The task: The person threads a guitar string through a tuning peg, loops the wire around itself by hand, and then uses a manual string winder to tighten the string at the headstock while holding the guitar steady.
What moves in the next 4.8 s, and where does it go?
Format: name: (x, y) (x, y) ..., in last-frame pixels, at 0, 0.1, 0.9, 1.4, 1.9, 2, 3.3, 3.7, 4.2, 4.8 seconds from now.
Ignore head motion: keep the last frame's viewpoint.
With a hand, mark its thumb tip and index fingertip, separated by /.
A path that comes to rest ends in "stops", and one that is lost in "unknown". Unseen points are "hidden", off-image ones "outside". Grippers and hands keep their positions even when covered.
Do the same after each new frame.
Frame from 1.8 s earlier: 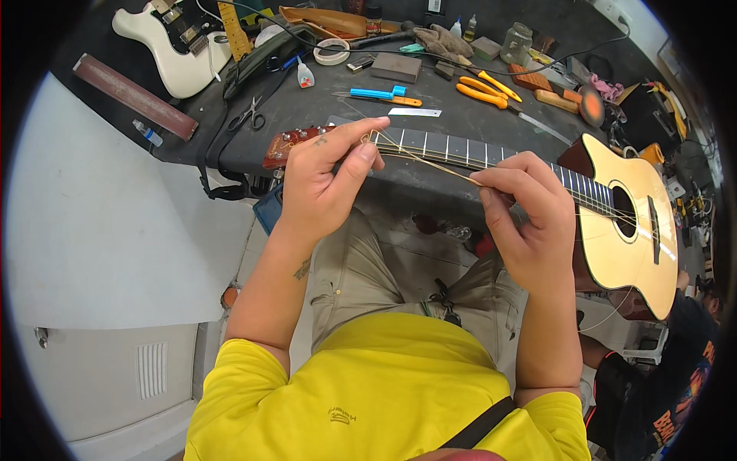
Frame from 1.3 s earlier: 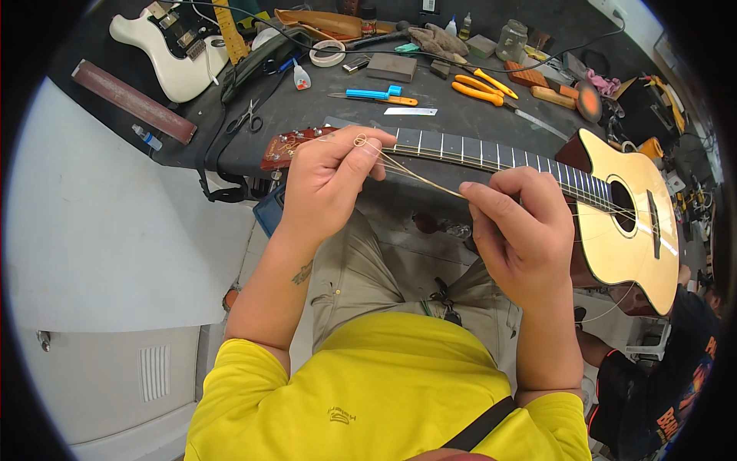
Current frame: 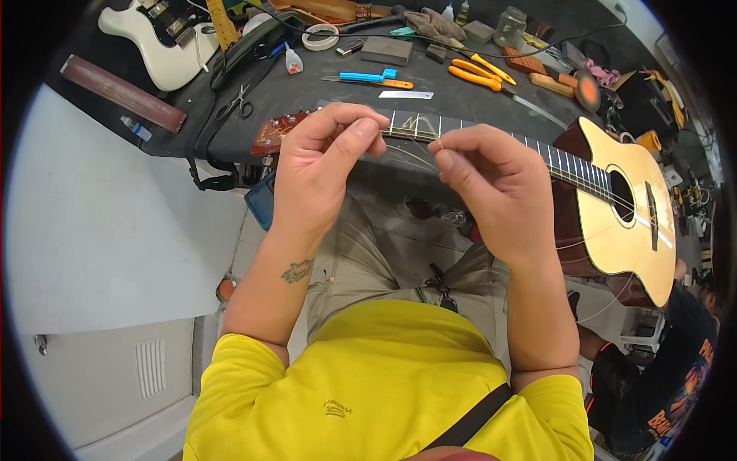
bronze guitar string with coiled end: (428, 129) (452, 136) (484, 154) (454, 159) (435, 216) (437, 216) (476, 215) (479, 223) (460, 209) (460, 203)
bronze guitar string with hooked end: (403, 151) (406, 153) (427, 108) (398, 139) (400, 211) (399, 214) (449, 201) (448, 200) (441, 203) (454, 212)
left hand: (364, 126)/(382, 119) (363, 128)/(376, 119) (414, 166)/(427, 156) (409, 167)/(418, 154) (409, 153)/(421, 141) (405, 149)/(421, 134) (413, 208)/(423, 183) (414, 201)/(418, 182) (408, 198)/(408, 181) (412, 187)/(408, 185)
right hand: (440, 159)/(437, 153) (455, 150)/(445, 147) (483, 150)/(468, 152) (459, 178)/(450, 173) (454, 220)/(446, 216) (454, 220)/(446, 217) (570, 284)/(574, 263) (531, 274)/(544, 253) (493, 239)/(499, 222) (497, 230)/(495, 230)

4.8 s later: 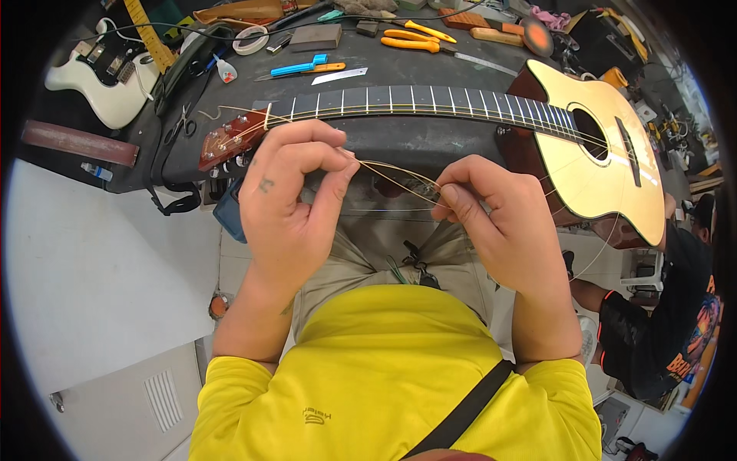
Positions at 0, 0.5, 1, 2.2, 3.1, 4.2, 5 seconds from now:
bronze guitar string with coiled end: (397, 171) (414, 176) (410, 168) (493, 179) (491, 156) (501, 164) (248, 99)
bronze guitar string with hooked end: (391, 181) (312, 146) (315, 144) (420, 195) outside (399, 74) (399, 74)
left hand: (343, 166)/(333, 163) (372, 182)/(367, 174) (375, 180)/(378, 157) (381, 193)/(389, 175) outside (262, 242)/(259, 213) (252, 234)/(248, 218)
right hand: (446, 192)/(445, 192) (438, 186)/(447, 176) (427, 186)/(437, 181) (498, 191)/(500, 177) (673, 241)/(677, 205) (582, 141)/(580, 137) (268, 104)/(264, 95)

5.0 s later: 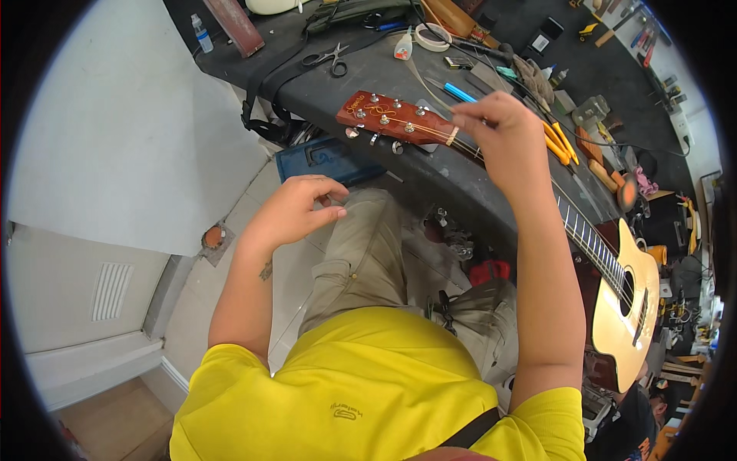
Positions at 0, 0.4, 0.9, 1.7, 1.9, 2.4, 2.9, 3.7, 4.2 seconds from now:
bronze guitar string with coiled end: (443, 101) (409, 105) (401, 110) (369, 104) (363, 102) (360, 102) (355, 107) (358, 108) (362, 108)
blue string winder: (459, 93) (470, 98) (482, 103) (326, 86) (319, 83) (317, 86) (315, 85) (316, 85) (332, 89)
left hand: (342, 212)/(344, 193) (368, 50)/(367, 48) (461, 94)/(471, 89) (358, 110)/(340, 114) (355, 110)/(336, 104) (353, 110)/(335, 99) (354, 112)/(334, 101) (351, 112)/(332, 103) (347, 114)/(336, 115)
right hand: (459, 122)/(458, 111) (424, 112)/(424, 107) (414, 114)/(411, 110) (386, 103)/(382, 99) (377, 101)/(376, 100) (379, 108)/(373, 103) (374, 113)/(365, 108) (377, 109)/(372, 108) (371, 116)/(375, 105)

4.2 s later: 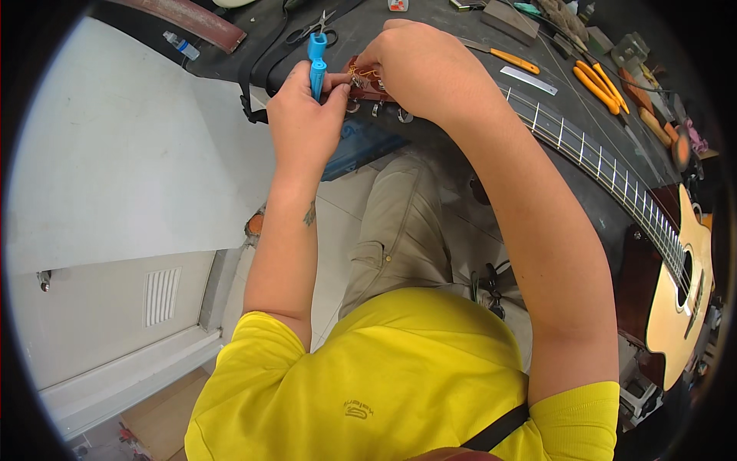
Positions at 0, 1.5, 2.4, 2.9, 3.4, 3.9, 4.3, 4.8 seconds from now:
bronze guitar string with coiled end: (357, 75) (354, 77) (359, 76) (360, 73) (360, 77) (399, 82) (420, 83) (445, 87)
blue string winder: (317, 63) (330, 60) (309, 49) (300, 59) (316, 68) (362, 69) (357, 70) (336, 67)
left hand: (343, 86)/(329, 90) (340, 80)/(336, 70) (350, 77)/(325, 67) (347, 77)/(321, 72) (345, 86)/(332, 81) (354, 90)/(341, 80) (352, 91)/(339, 83) (351, 85)/(332, 86)
right hand: (370, 82)/(372, 68) (373, 73)/(359, 65) (383, 76)/(373, 74) (383, 77)/(372, 69) (377, 78)/(364, 71) (395, 96)/(391, 78) (451, 106)/(444, 74) (498, 127)/(488, 86)

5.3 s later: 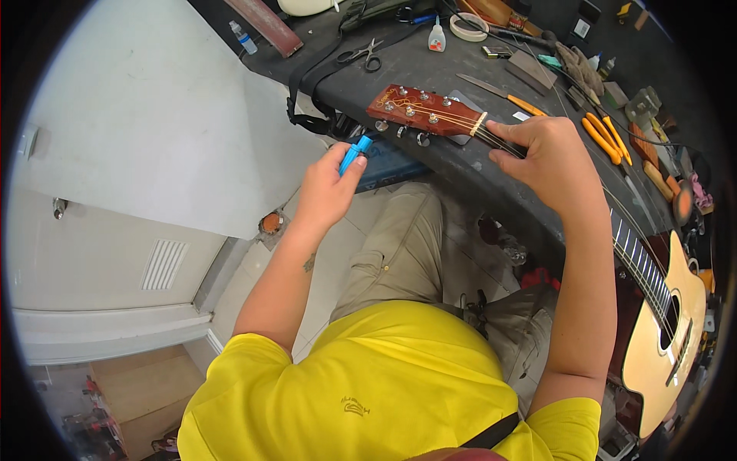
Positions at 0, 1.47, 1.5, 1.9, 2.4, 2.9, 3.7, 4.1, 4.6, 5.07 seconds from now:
blue string winder: (355, 153) (386, 120) (391, 121) (391, 111) (354, 107) (354, 129) (370, 135) (372, 149) (364, 131) (365, 132)
left hand: (360, 157)/(357, 160) (374, 119)/(373, 100) (385, 122)/(383, 99) (397, 124)/(397, 134) (370, 121)/(372, 122) (364, 136)/(360, 127) (364, 155)/(366, 130) (367, 153)/(365, 135) (349, 137)/(358, 134) (364, 141)/(363, 150)

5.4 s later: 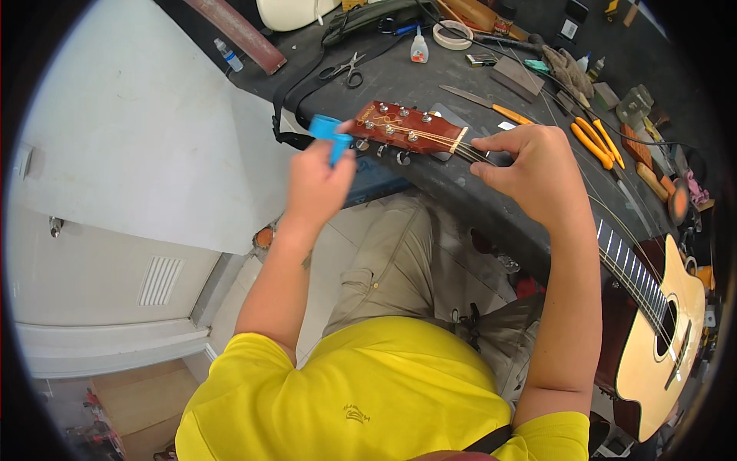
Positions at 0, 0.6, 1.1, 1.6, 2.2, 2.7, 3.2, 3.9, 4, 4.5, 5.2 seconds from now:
blue string winder: (332, 135) (340, 140) (362, 158) (346, 150) (346, 150) (351, 157) (358, 159) (346, 148) (359, 157) (357, 156) (349, 147)
left hand: (346, 155)/(346, 135) (343, 150)/(341, 132) (364, 172)/(364, 153) (346, 160)/(345, 161) (346, 160)/(347, 167) (356, 166)/(355, 169) (352, 169)/(352, 172) (351, 164)/(351, 169) (356, 169)/(351, 174) (361, 168)/(353, 178) (349, 157)/(343, 168)

